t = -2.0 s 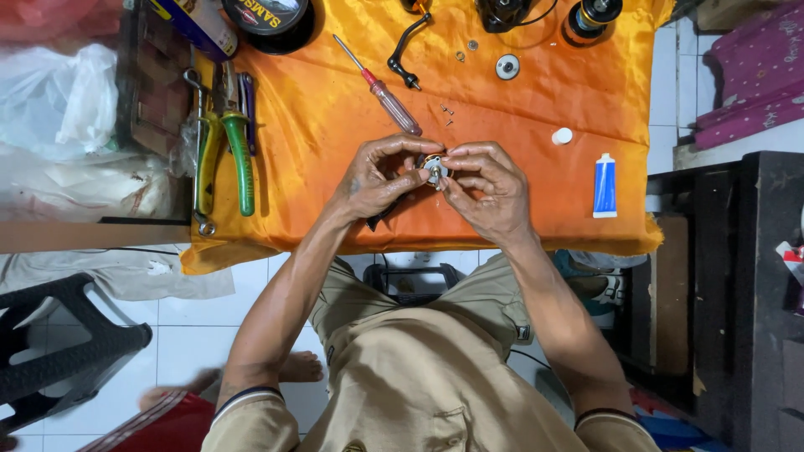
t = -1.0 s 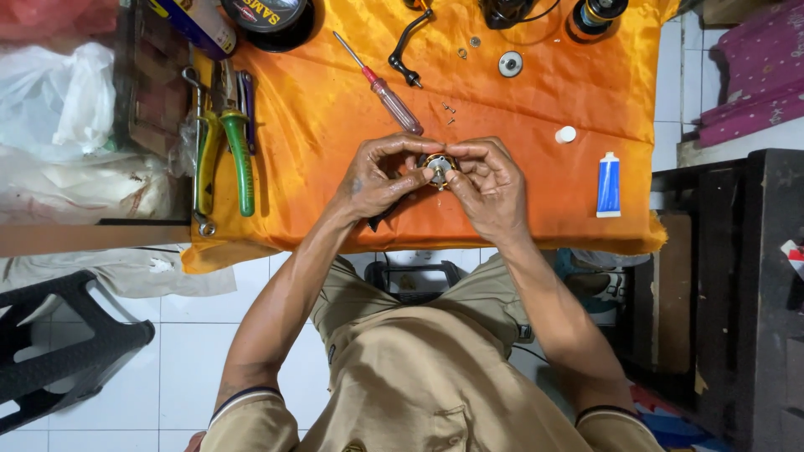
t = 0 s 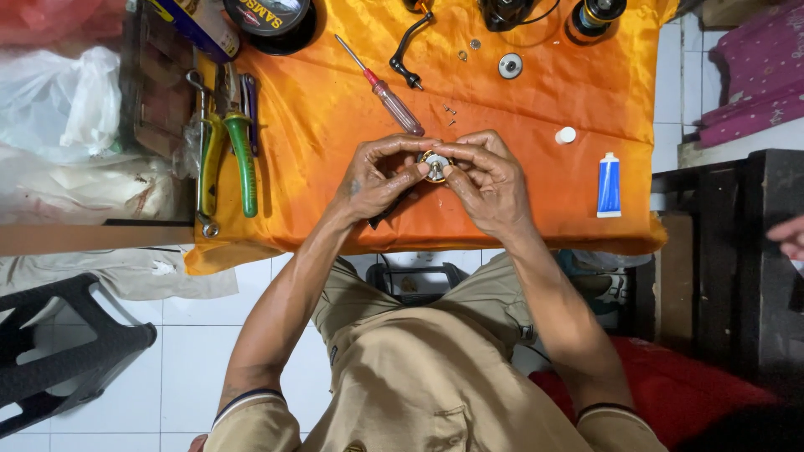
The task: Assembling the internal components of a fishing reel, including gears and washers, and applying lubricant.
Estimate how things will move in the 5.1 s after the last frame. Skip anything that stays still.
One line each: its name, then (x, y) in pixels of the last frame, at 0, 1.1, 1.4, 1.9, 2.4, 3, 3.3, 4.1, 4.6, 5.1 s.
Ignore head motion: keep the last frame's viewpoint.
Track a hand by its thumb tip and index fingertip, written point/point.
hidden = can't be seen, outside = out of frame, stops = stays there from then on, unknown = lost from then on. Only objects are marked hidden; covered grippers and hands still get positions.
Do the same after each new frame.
black and orange fishing reel body: (426, 171) (431, 160) (431, 161) (432, 162) (430, 159) (427, 158) (428, 155) (427, 160) (432, 159) (437, 155)
thin silver retaining washer plate: (436, 167) (446, 160) (447, 160) (446, 161) (445, 161) (437, 152) (438, 149) (435, 153) (442, 153) (448, 147)
left hand: (431, 168)/(435, 142) (432, 180)/(436, 136) (435, 178)/(438, 136) (437, 176)/(441, 138) (430, 175)/(438, 140) (433, 168)/(440, 139) (432, 163)/(439, 137) (424, 162)/(438, 138) (434, 162)/(444, 136) (439, 157)/(450, 133)
right hand: (446, 167)/(439, 143) (444, 175)/(456, 148) (447, 168)/(460, 148) (465, 168)/(469, 144) (456, 172)/(448, 175) (448, 170)/(439, 158) (441, 166)/(457, 138) (450, 162)/(447, 139) (454, 158)/(450, 133) (463, 155)/(456, 123)

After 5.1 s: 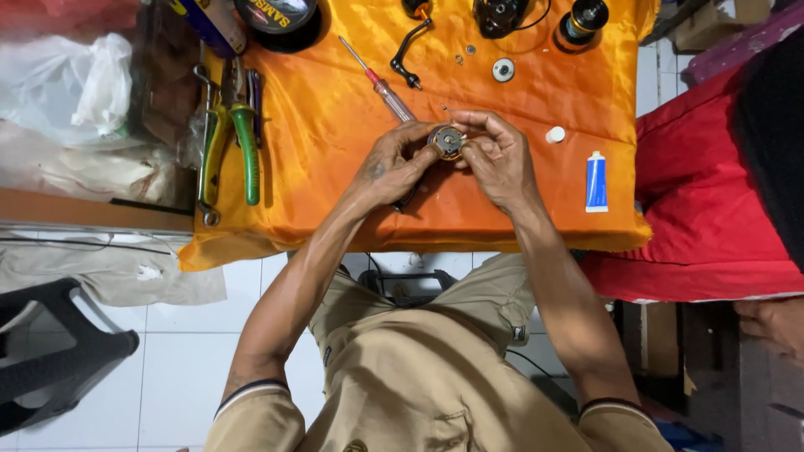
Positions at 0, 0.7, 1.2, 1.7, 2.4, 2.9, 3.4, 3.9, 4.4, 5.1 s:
black and orange fishing reel body: (437, 148) (435, 150) (436, 153) (435, 150) (434, 148) (434, 149) (434, 147) (429, 159) (414, 161) (417, 160)
thin silver retaining washer plate: (447, 141) (446, 143) (447, 147) (448, 146) (448, 148) (447, 147) (447, 146) (434, 157) (448, 158) (466, 160)
left hand: (439, 149)/(449, 127) (436, 147)/(445, 128) (436, 148)/(443, 130) (437, 147)/(444, 133) (434, 149)/(441, 135) (430, 153)/(441, 132) (429, 150)/(439, 131) (443, 182)/(451, 138) (444, 174)/(438, 130) (419, 167)/(431, 167)
right hand: (461, 149)/(455, 118) (458, 149)/(460, 118) (442, 164)/(455, 126) (438, 160)/(453, 131) (443, 159)/(454, 138) (442, 155)/(457, 137) (440, 156)/(457, 145) (419, 176)/(428, 150) (471, 157)/(472, 141) (428, 174)/(433, 128)

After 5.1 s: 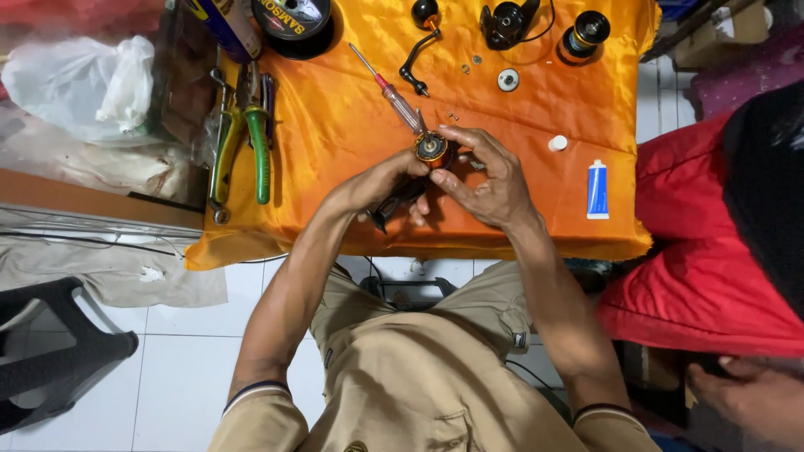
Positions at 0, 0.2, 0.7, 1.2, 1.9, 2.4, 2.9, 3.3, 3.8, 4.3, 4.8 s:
black and orange fishing reel body: (425, 163) (425, 164) (427, 151) (425, 156) (413, 177) stops
left hand: (426, 170)/(437, 171) (416, 136)/(444, 174) (421, 153)/(433, 119) (410, 120)/(440, 162) (407, 179)/(440, 154) (413, 188)/(434, 160) (405, 150)/(454, 156) (398, 134)/(449, 155) (398, 134)/(449, 149) (387, 130)/(432, 154) (397, 134)/(438, 152)
right hand: (435, 176)/(440, 132) (434, 168)/(446, 125) (443, 154)/(460, 114) (431, 170)/(454, 119) (431, 164)/(423, 146) (432, 166)/(426, 151) (413, 202)/(422, 143) (409, 186)/(415, 146) (407, 184)/(414, 143) (408, 184)/(414, 150) (409, 187)/(415, 150)

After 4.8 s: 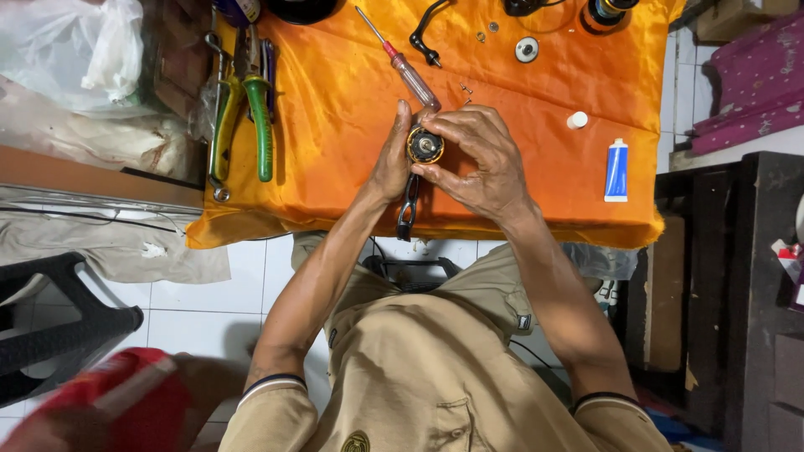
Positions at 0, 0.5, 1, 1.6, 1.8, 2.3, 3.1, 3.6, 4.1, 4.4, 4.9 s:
black and orange fishing reel body: (423, 152) (422, 154) (424, 154) (422, 151) (424, 151) (418, 154) (426, 132) (426, 117) (411, 120) (413, 134) (417, 150)
thin silver retaining washer plate: (498, 137) (498, 137) (498, 137) (498, 137) (498, 137) (498, 137) (498, 137) (498, 137) (498, 137) (496, 136) (479, 136)
left hand: (406, 107)/(450, 127) (405, 112)/(441, 128) (411, 111)/(437, 138) (408, 112)/(438, 134) (412, 111)/(447, 122) (403, 110)/(443, 113) (411, 98)/(416, 83) (405, 79)/(447, 109) (389, 77)/(432, 116) (396, 94)/(435, 126) (409, 102)/(438, 131)
right hand: (419, 165)/(426, 125) (410, 176)/(428, 123) (418, 168)/(423, 123) (417, 165)/(427, 118) (415, 164)/(428, 121) (411, 176)/(437, 120) (435, 143)/(436, 121) (434, 119)/(462, 75) (517, 102)/(508, 87) (500, 147)/(500, 126) (486, 146)/(489, 131)

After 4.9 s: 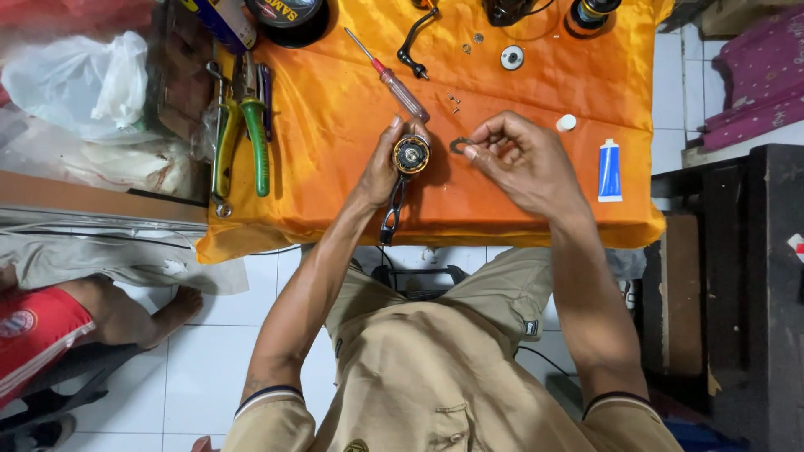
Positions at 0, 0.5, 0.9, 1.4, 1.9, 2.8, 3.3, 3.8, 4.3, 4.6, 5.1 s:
black and orange fishing reel body: (408, 161) (410, 163) (410, 162) (406, 162) (407, 161) (411, 161) (408, 160) (404, 152) (397, 141) (399, 135) (398, 130)
thin silver retaining washer plate: (461, 146) (415, 156) (410, 154) (412, 154) (412, 156) (413, 157) (410, 151) (403, 140) (399, 118) (401, 110) (397, 104)
left hand: (397, 116)/(428, 142) (403, 118)/(431, 138) (401, 117)/(430, 141) (401, 117)/(431, 137) (400, 121)/(431, 149) (405, 123)/(434, 152) (407, 140)/(430, 147) (402, 126)/(424, 136) (399, 100)/(420, 129) (399, 94)/(415, 127) (392, 91)/(412, 132)
right hand: (471, 154)/(473, 139) (426, 155)/(425, 141) (421, 149)/(415, 136) (416, 168)/(415, 142) (415, 167)/(417, 145) (414, 167)/(419, 147) (410, 167)/(415, 141) (408, 160)/(411, 126) (409, 136)/(405, 112) (405, 132)/(413, 106) (406, 123)/(408, 95)

